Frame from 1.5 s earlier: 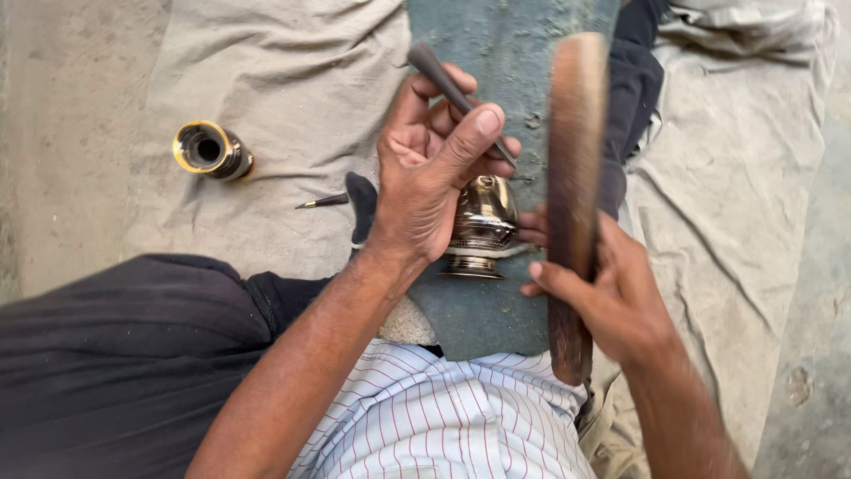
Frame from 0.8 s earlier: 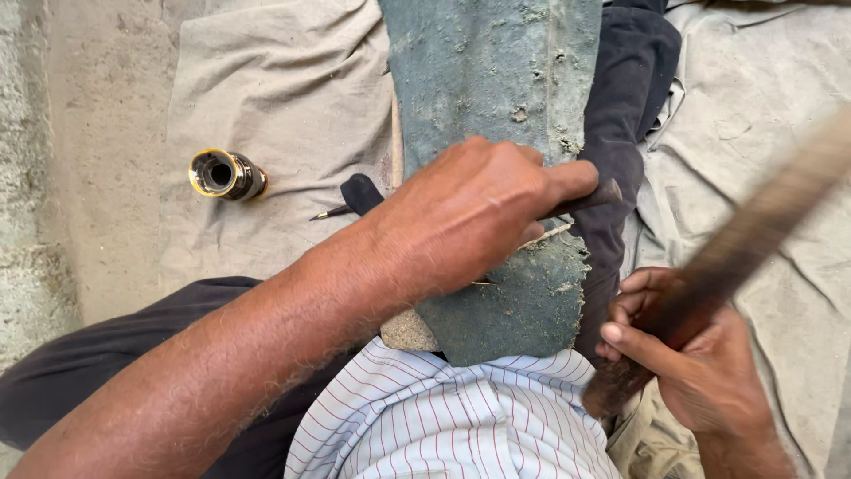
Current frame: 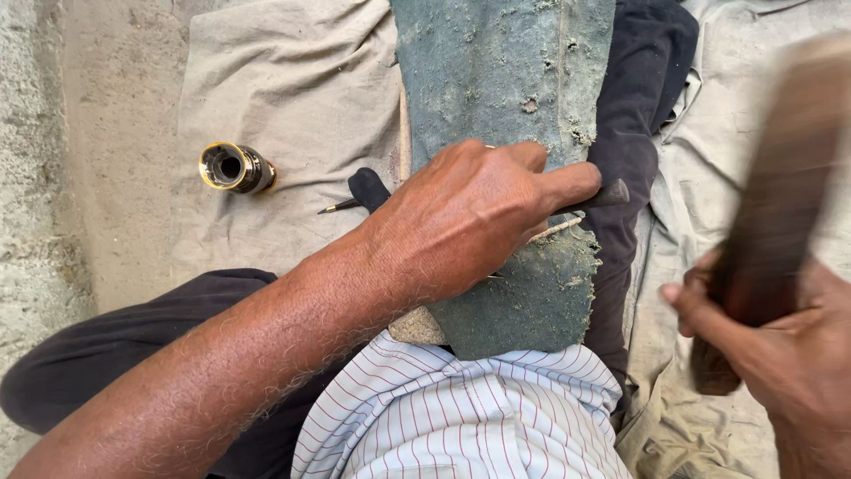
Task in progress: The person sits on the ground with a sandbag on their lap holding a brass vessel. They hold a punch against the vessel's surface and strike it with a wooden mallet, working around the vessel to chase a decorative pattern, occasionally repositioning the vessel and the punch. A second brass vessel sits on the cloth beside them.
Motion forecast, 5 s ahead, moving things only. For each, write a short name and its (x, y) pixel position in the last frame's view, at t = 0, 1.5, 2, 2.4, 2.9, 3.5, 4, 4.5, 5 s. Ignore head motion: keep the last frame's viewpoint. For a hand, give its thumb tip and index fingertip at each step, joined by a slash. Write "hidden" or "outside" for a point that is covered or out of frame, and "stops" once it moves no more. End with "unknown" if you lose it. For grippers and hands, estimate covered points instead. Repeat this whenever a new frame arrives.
wooden mallet stick: (771, 213) (735, 161) (726, 183) (837, 262) outside outside outside outside (783, 106)
dark steel punch: (582, 201) (565, 173) (558, 173) (557, 167) (555, 165) (550, 164) (546, 161) (542, 161) (533, 161)
left hand: (539, 203)/(578, 182) (539, 213)/(583, 146) (541, 220)/(570, 154) (538, 215)/(570, 149) (540, 214)/(571, 148) (537, 211)/(570, 134) (535, 206)/(565, 124) (532, 210)/(556, 129) (527, 212)/(546, 133)
right hand: (669, 301)/(694, 281) (727, 262)/(737, 228) (747, 262)/(745, 208) (763, 247)/(788, 198) (769, 238)/(793, 194) (796, 223)/(846, 167) (824, 230)/(844, 189) (812, 218)/(828, 191) (821, 216)/(827, 197)

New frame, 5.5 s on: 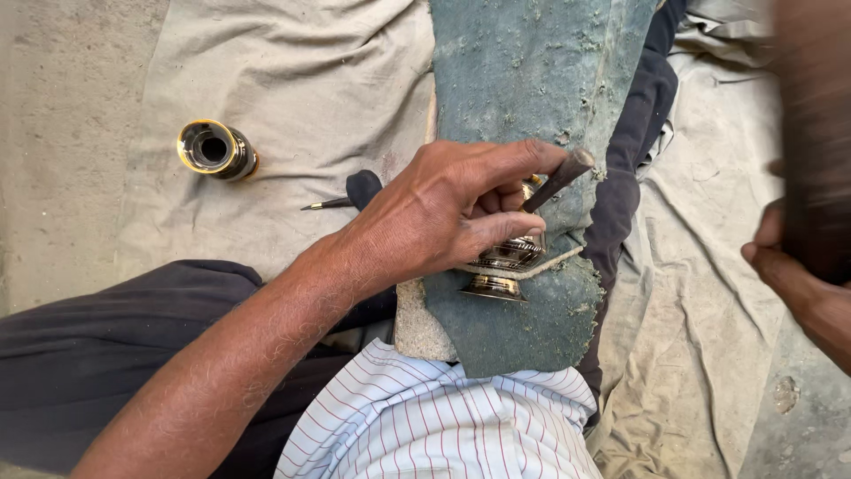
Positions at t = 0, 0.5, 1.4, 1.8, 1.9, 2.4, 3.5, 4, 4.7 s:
wooden mallet stick: (815, 140) (809, 138) (717, 255) (746, 280) (753, 317) (746, 225) (675, 214) (794, 160) (766, 140)
dark steel punch: (548, 189) (544, 189) (573, 215) (588, 223) (587, 231) (580, 233) (539, 220) (533, 205) (518, 209)
left hand: (536, 234)/(566, 165) (531, 236)/(563, 164) (555, 249)/(585, 202) (560, 245)/(605, 207) (558, 249)/(604, 213) (552, 253)/(579, 220) (534, 249)/(553, 199) (525, 236)/(552, 176) (521, 243)/(521, 194)
right hand: (767, 247)/(762, 230) (773, 254)/(775, 240) (640, 330)/(669, 281) (645, 335)/(681, 308) (643, 332)/(680, 312) (660, 324)/(691, 310) (696, 282)/(715, 260) (713, 281)/(728, 264) (749, 259)/(730, 190)

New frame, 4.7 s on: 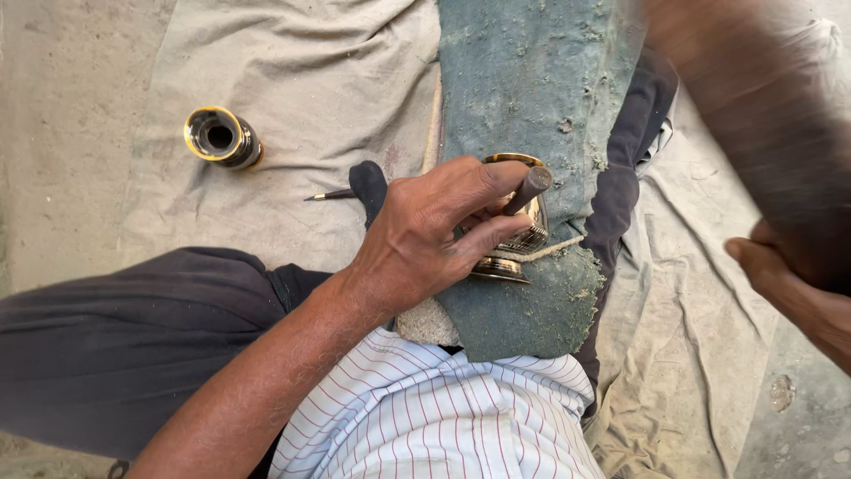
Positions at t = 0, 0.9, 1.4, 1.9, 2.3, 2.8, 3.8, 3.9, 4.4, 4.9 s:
wooden mallet stick: (765, 133) (664, 137) (628, 107) (651, 128) (571, 215) (697, 259) (706, 274) (645, 282) (657, 272) (712, 258)
dark steel punch: (521, 197) (499, 187) (480, 187) (423, 152) (558, 134) (590, 213) (597, 225) (596, 237) (575, 225) (578, 201)
left hand: (523, 231)/(524, 181) (507, 223)/(504, 171) (498, 223)/(479, 179) (468, 173)/(442, 149) (573, 167)/(565, 120) (569, 241)/(599, 198) (544, 217)/(582, 209) (538, 227)/(582, 216) (550, 240)/(571, 213) (551, 238)/(585, 189)
right hand: (748, 251)/(729, 182) (730, 241)/(728, 194) (716, 196)/(694, 124) (641, 237)/(664, 172) (548, 271)/(545, 220) (600, 323)/(639, 282) (629, 338)/(654, 319) (626, 340)/(646, 321) (629, 343)/(664, 306) (629, 321)/(658, 278)

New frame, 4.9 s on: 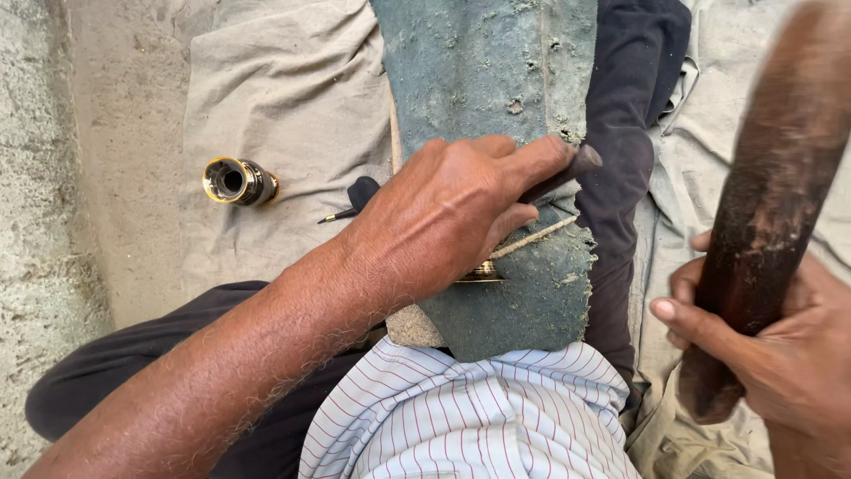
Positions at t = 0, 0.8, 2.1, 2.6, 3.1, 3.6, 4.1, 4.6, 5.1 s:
wooden mallet stick: (769, 213) (819, 224) (814, 160) (765, 144) (781, 146) (740, 166) (756, 131) (770, 91) outside
dark steel punch: (556, 178) (543, 218) (526, 218) (501, 166) (530, 176) (521, 189) (496, 204) (489, 162) (493, 165)
left hand: (535, 223)/(560, 163) (516, 231)/(542, 200) (519, 237)/(521, 199) (512, 212)/(508, 144) (527, 216)/(544, 141) (519, 225)/(521, 168) (511, 226)/(500, 183) (502, 208)/(495, 137) (507, 207)/(496, 133)
right hand: (672, 301)/(703, 246) (697, 307)/(725, 278) (745, 292)/(768, 261) (723, 276)/(755, 265) (769, 269)/(801, 248) (793, 261)/(834, 228) (808, 244)/(806, 157) (784, 217)/(789, 134) (848, 191)/outside

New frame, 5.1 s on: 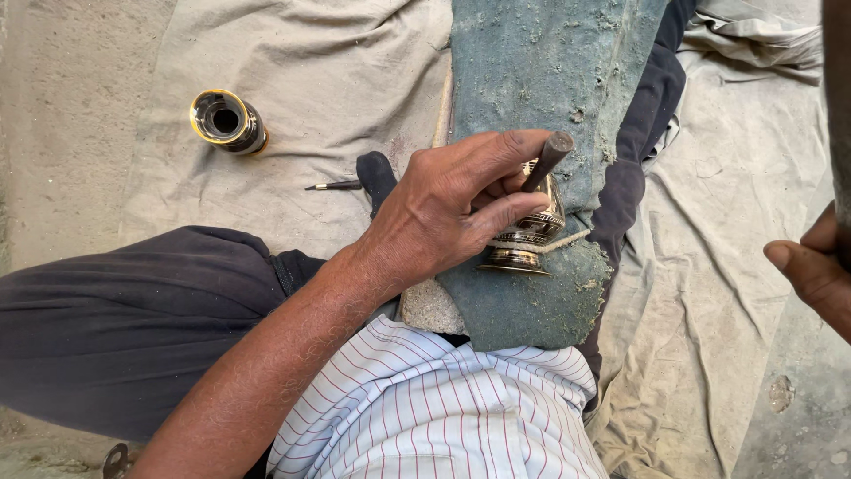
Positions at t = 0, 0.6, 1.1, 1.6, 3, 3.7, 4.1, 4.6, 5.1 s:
wooden mallet stick: (839, 133) (792, 119) (679, 207) (620, 208) (760, 211) (759, 215) (742, 221) (627, 242) (619, 244)
dark steel punch: (540, 168) (533, 184) (512, 207) (469, 193) (570, 203) (560, 211) (364, 130) (327, 237) (321, 229)
dark steel punch: (334, 186) (334, 186) (334, 186) (334, 186) (334, 186) (334, 186) (334, 191) (334, 196) (347, 142)
left hand: (540, 210)/(554, 138) (536, 221)/(537, 166) (528, 218)/(510, 201) (480, 221)/(473, 183) (558, 235)/(591, 184) (547, 234)/(568, 191) (372, 161)/(370, 140) (327, 197)/(333, 189) (371, 165)/(370, 145)
right hand: (765, 252)/(794, 266) (760, 242)/(780, 238) (721, 254)/(737, 205) (567, 270)/(572, 222) (728, 315)/(758, 329) (724, 317)/(758, 318) (660, 251)/(691, 212) (591, 265)/(603, 243) (580, 259)/(592, 237)

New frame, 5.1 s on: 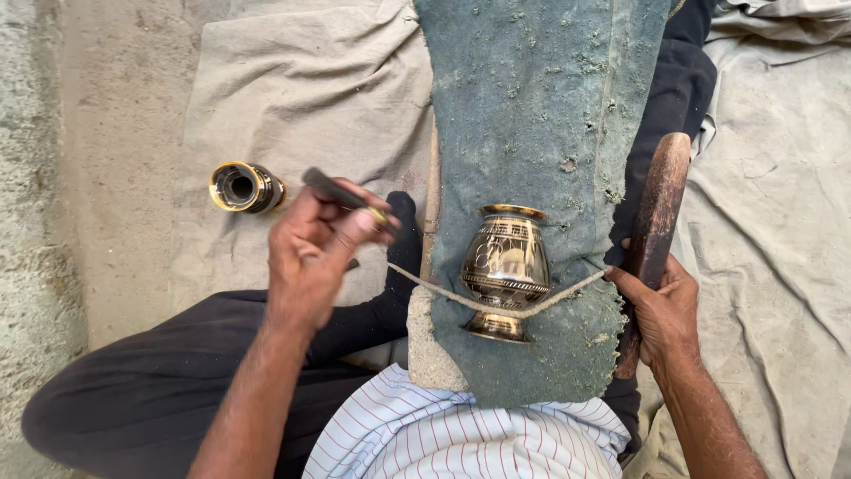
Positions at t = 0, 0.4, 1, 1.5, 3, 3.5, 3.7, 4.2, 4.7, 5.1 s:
wooden mallet stick: (652, 253) (712, 256) (706, 308) (672, 300) (722, 263) (724, 255) (745, 255) (730, 265) (801, 188) (757, 247)
dark steel punch: (348, 197) (539, 288) (546, 290) (562, 297) (541, 279) (540, 281) (545, 284) (544, 302) (524, 275) (514, 273)
left hand: (373, 217)/(371, 196) (538, 303)/(541, 250) (532, 285)/(539, 234) (539, 287)/(558, 247) (533, 269)/(542, 220) (538, 272)/(551, 225) (539, 275)/(554, 229) (541, 276)/(553, 241) (541, 266)/(542, 216) (540, 266)/(538, 212)
right hand: (609, 272)/(622, 246) (657, 317)/(675, 266) (704, 370)/(751, 327) (716, 366)/(742, 320) (778, 334)/(801, 280) (799, 311)/(813, 262) (809, 313)/(829, 258) (810, 309)/(822, 258) outside outside

